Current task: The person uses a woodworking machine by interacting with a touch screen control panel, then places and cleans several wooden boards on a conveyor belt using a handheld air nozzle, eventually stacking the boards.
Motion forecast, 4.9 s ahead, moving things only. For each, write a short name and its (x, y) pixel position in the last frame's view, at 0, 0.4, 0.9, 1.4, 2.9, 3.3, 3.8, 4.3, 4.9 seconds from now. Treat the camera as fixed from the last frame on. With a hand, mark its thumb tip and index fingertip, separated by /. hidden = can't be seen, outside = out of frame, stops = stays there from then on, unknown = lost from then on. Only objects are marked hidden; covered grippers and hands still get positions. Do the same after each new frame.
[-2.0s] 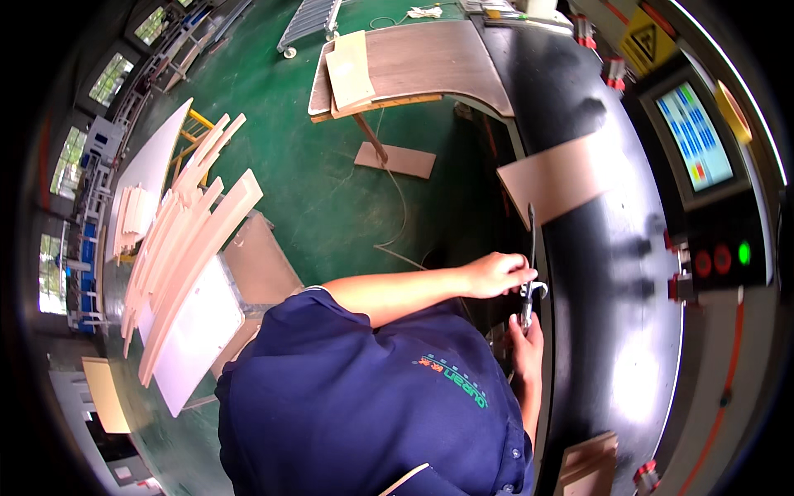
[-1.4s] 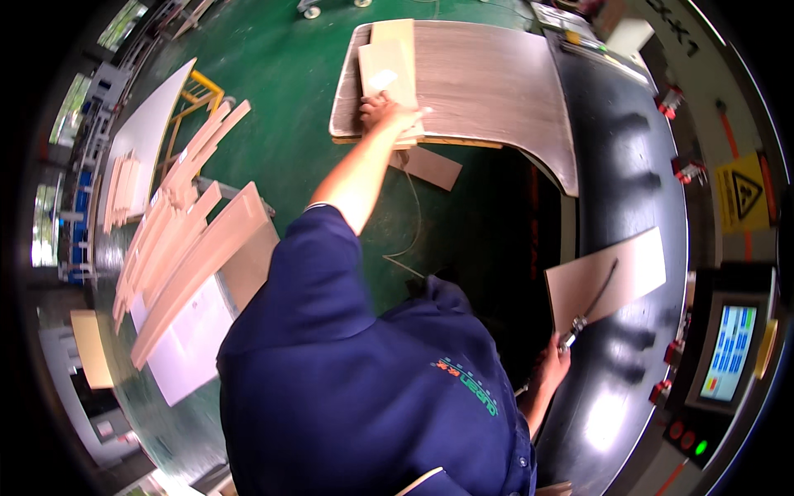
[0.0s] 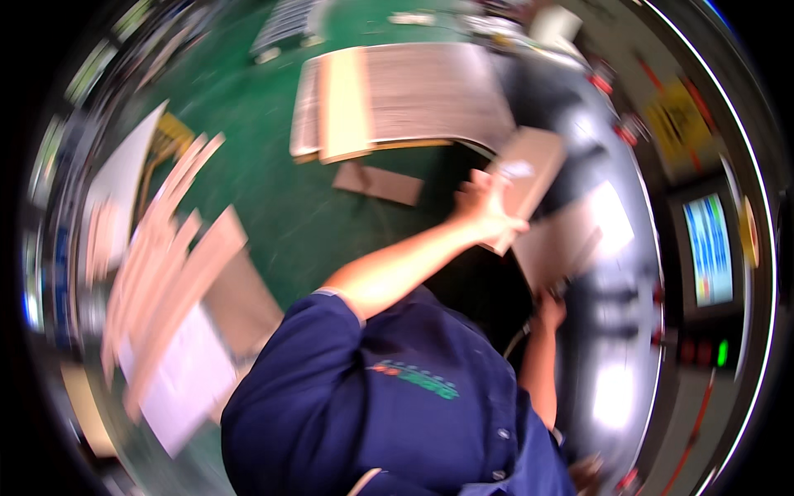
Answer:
air blow gun with long nozzle: (561, 285) (557, 347) (520, 422) (516, 438) (527, 409) (535, 397) (538, 389) (540, 392) (552, 413)
narrow wooden board with white label: (519, 184) (580, 216) (614, 262) (614, 285) (628, 313) (629, 333) (629, 342) (635, 338) (644, 343)
wide wooden board: (574, 236) (574, 279) (570, 348) (577, 368) (587, 375) (592, 365) (592, 365) (593, 364) (596, 352)
left hand: (520, 229)/(504, 185) (530, 244)/(526, 205) (560, 280)/(569, 249) (544, 285)/(561, 273) (565, 293)/(574, 260) (564, 314)/(572, 285) (566, 317)/(576, 289) (571, 341)/(592, 324) (595, 333)/(611, 316)
right hand: (541, 288)/(544, 290) (535, 337)/(540, 345) (509, 401)/(510, 408) (513, 418)/(512, 426) (510, 402)/(528, 403) (518, 394)/(540, 392) (520, 392)/(543, 390) (523, 394)/(545, 392) (544, 407)/(546, 410)

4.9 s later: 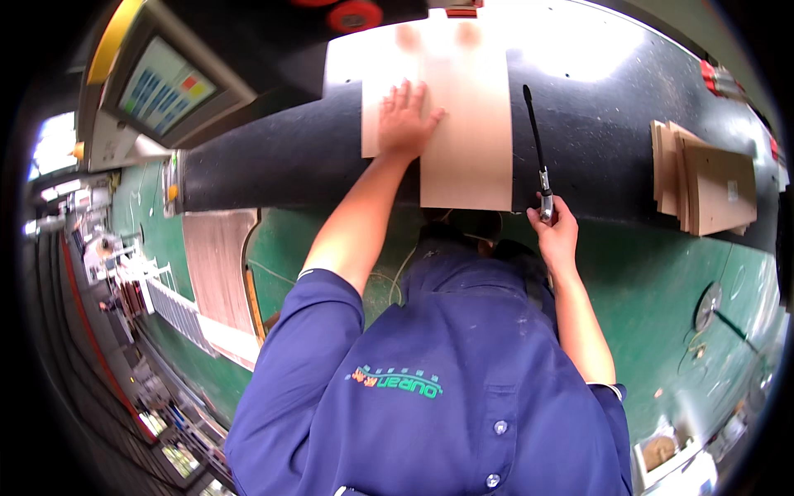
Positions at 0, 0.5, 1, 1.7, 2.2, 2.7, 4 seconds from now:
air blow gun with long nozzle: (546, 195) (542, 216) (555, 172) (540, 87) (539, 86) (531, 103) (667, 139)
narrow wooden board with white label: (391, 94) (394, 65) (394, 66) (377, 70) (375, 72) (383, 73) (391, 68)
wide wooden board: (466, 114) (463, 93) (464, 93) (464, 92) (462, 93) (461, 92) (469, 91)
left hand: (440, 110)/(419, 82) (434, 75)/(413, 50) (434, 70)/(414, 46) (440, 66)/(420, 44) (436, 66)/(418, 44) (433, 66)/(416, 44) (443, 72)/(421, 49)
right hand: (530, 208)/(539, 202) (531, 224)/(538, 222) (536, 176)/(537, 183) (526, 89)/(517, 90) (525, 89)/(517, 90) (516, 108)/(512, 109) (653, 152)/(641, 140)

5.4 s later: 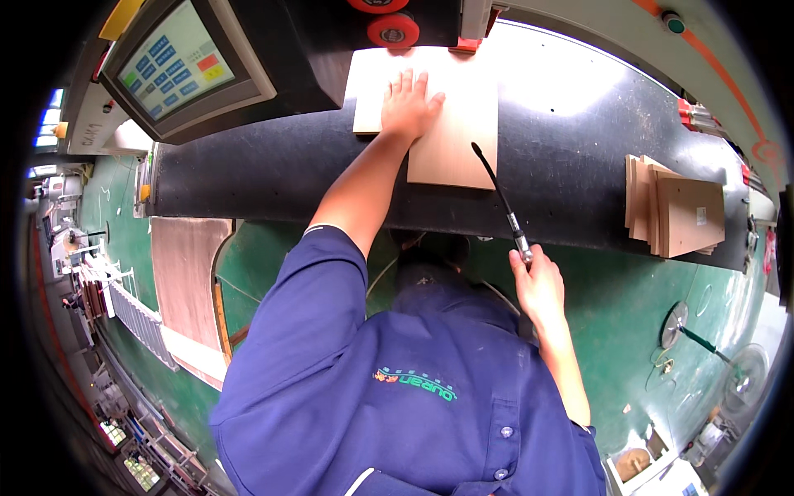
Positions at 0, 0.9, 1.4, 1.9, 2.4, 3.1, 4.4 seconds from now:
air blow gun with long nozzle: (520, 239) (581, 281) (643, 269) (645, 199) (597, 191) (506, 235) (494, 266)
left hand: (441, 94)/(421, 69) (434, 105)/(414, 79) (429, 106)/(408, 81) (433, 108)/(413, 82) (443, 109)/(424, 82) (449, 107)/(428, 81) (440, 104)/(418, 78)
right hand: (514, 253)/(529, 265) (572, 291)/(566, 306) (629, 274)/(610, 290) (649, 187)/(624, 195) (585, 187)/(573, 217) (494, 241)/(496, 270) (482, 277)/(486, 296)

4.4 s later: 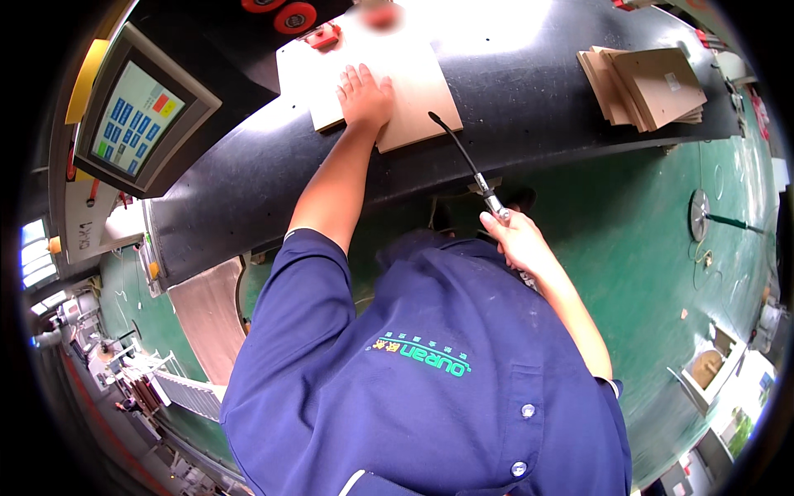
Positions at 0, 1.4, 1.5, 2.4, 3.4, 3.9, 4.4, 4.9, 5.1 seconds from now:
air blow gun with long nozzle: (491, 200) (482, 197) (479, 197) (491, 191) (523, 181) (485, 167) (492, 168) (519, 167) (528, 173)
narrow wooden board with white label: (333, 81) (333, 81) (333, 81) (330, 93) (350, 107) (348, 113) (343, 116) (412, 116) (421, 119)
wide wooden board: (407, 84) (407, 84) (407, 84) (402, 95) (427, 121) (424, 128) (423, 125) (418, 113) (418, 113)
right hand: (484, 214)/(497, 233) (475, 213)/(488, 229) (474, 214)/(486, 231) (487, 205)/(493, 222) (510, 191)/(512, 205) (478, 180)/(487, 194) (485, 180)/(488, 189) (516, 177)/(516, 180) (530, 196)/(534, 188)

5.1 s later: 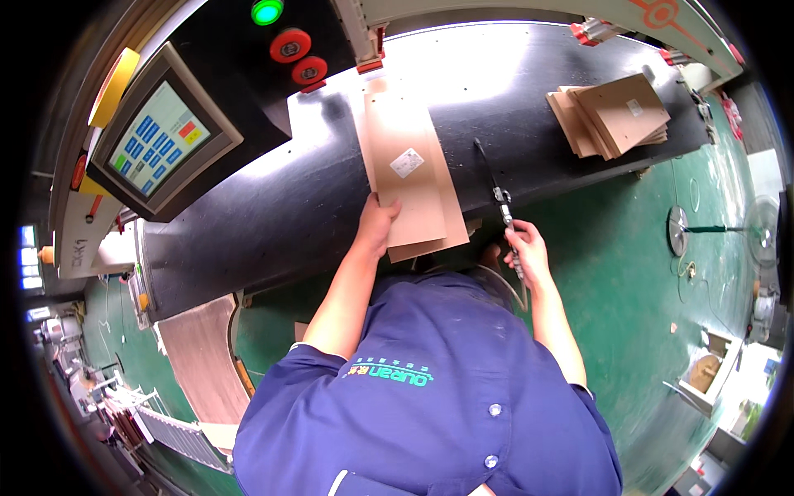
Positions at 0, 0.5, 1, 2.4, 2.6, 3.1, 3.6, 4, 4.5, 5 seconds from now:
air blow gun with long nozzle: (505, 210) (528, 281) (493, 277) hidden hidden hidden hidden hidden hidden hidden
narrow wooden board with white label: (406, 165) (409, 167) (423, 157) stops
stack of drilled wooden boards: (610, 117) (610, 117) (610, 117) (610, 117) (609, 116) (600, 134) (598, 136) (608, 165) (615, 183) (616, 192)
left hand: (399, 198)/(392, 189) (406, 208)/(383, 215) (377, 247)/(370, 260) (558, 119)/(540, 135) (559, 108)/(546, 118) (551, 113)/(546, 126) (568, 97)/(555, 115) (565, 149)/(554, 160) (572, 173)/(560, 180) (581, 176)/(566, 188)
right hand: (508, 231)/(511, 223) (530, 307)/(538, 293) (515, 299)/(515, 293) (681, 157)/(674, 159) (666, 120)/(657, 128) (649, 115)/(635, 116) (650, 125)/(640, 124) (658, 141)/(644, 138) (662, 153)/(648, 150) (666, 163)/(654, 160)

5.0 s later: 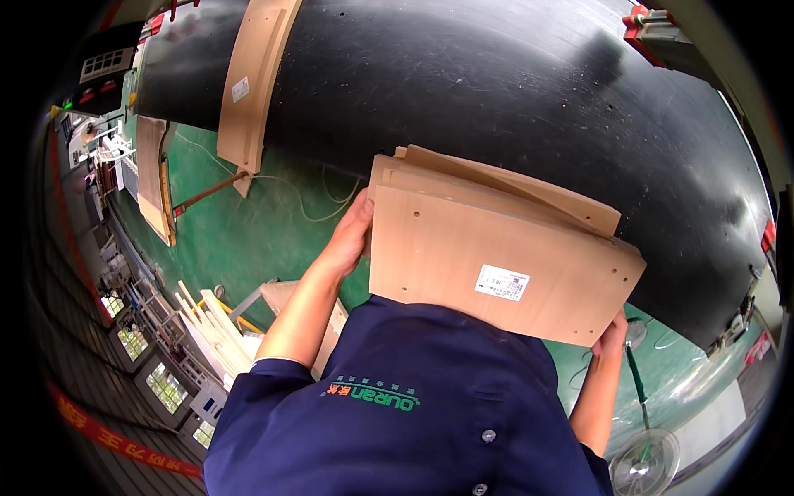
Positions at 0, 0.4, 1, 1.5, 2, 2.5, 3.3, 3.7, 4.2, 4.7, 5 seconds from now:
stack of drilled wooden boards: (500, 250) (493, 256) (490, 250) (462, 260) (407, 276) (398, 289) (426, 256) (339, 216) (320, 225) (411, 270) (414, 242)
left hand: (367, 197)/(387, 189) (368, 198)/(385, 195) (376, 194)/(391, 197) (348, 217)/(361, 207) (300, 251)/(313, 239) (292, 264)/(304, 248) (324, 298)/(328, 275) (307, 309)/(310, 286) (316, 304)/(320, 283) (308, 291)/(321, 272) (311, 242)/(323, 230)
right hand: (606, 305)/(604, 281) (602, 307)/(597, 285) (599, 303)/(589, 283) (573, 335)/(577, 290) (480, 368)/(507, 300) (476, 377)/(500, 310) (572, 282)/(567, 217) (410, 65)/(391, 54) (315, 86)/(309, 84) (530, 315)/(534, 237) (516, 295)/(527, 243)

